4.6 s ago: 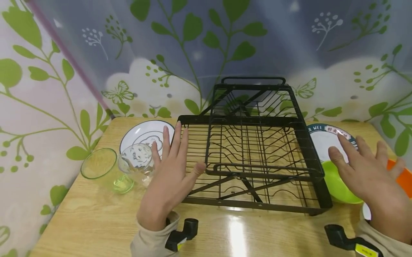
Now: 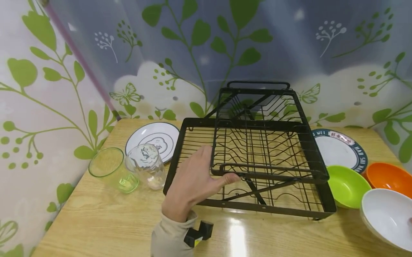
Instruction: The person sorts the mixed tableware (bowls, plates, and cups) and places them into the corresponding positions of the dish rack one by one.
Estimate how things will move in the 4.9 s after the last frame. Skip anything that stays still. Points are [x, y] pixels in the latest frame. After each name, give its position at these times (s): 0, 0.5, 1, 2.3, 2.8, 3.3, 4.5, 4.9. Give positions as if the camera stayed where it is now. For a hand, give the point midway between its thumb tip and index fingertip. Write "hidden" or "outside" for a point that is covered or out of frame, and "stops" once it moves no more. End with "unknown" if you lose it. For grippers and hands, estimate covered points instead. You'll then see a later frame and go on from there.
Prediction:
white bowl: hidden hidden [340, 173] [304, 155] [298, 154] [296, 151] [289, 159] [287, 155]
lime green bowl: [347, 186] [347, 186] [347, 186] [347, 186] [347, 186] [347, 186] [347, 186] [336, 169]
left hand: [223, 164] [224, 165] [223, 170] [220, 173] [220, 173] [221, 173] [219, 167] [219, 168]

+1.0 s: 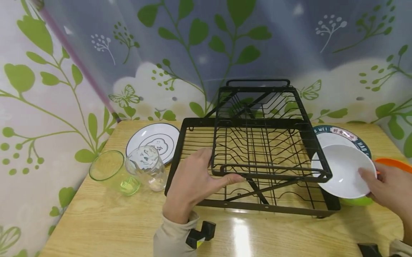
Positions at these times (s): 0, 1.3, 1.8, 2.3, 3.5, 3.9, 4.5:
white bowl: [343, 171] [305, 154] [300, 153] [297, 150] [290, 159] [288, 156] [288, 156]
lime green bowl: [357, 201] [357, 201] [357, 201] [357, 201] [357, 201] [340, 169] hidden
right hand: [352, 166] [324, 149] [316, 150] [314, 150] [298, 151] [340, 163] unknown

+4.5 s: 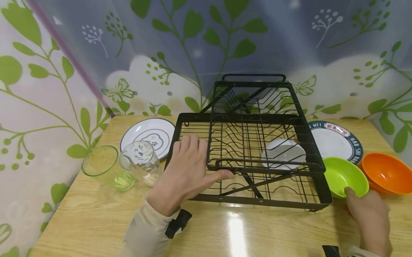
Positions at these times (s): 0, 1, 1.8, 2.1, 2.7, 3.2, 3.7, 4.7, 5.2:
lime green bowl: hidden [349, 172] [336, 157] [321, 157] [296, 156] [289, 159] stops

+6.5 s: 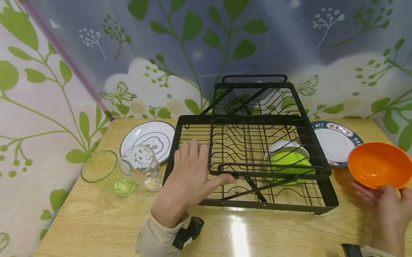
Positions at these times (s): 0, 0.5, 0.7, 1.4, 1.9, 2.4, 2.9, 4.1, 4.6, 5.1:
orange bowl: [380, 166] [368, 164] [363, 163] [337, 171] [320, 181] [299, 181] [297, 176] [294, 182] stops
right hand: [381, 178] [369, 171] [364, 165] [354, 178] [337, 183] [311, 177] [311, 172] [310, 178] [312, 175] [336, 172]

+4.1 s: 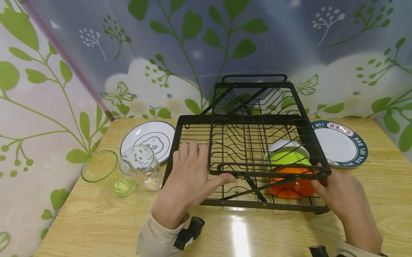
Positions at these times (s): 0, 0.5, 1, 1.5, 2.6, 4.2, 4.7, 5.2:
white plate with teal lettered rim: [337, 145] [337, 145] [337, 145] [337, 145] hidden [366, 140] [366, 121] [360, 110]
right hand: [311, 178] [312, 175] [336, 172] [333, 166] unknown

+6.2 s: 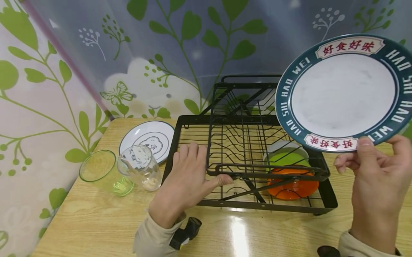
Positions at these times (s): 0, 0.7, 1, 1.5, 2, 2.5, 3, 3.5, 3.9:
white plate with teal lettered rim: [346, 94] [321, 100] [297, 117] [282, 128] [276, 136] [273, 132] stops
right hand: [359, 132] [345, 129] [332, 133] [324, 134] [318, 134] [314, 131] [315, 132] [317, 134] [332, 151]

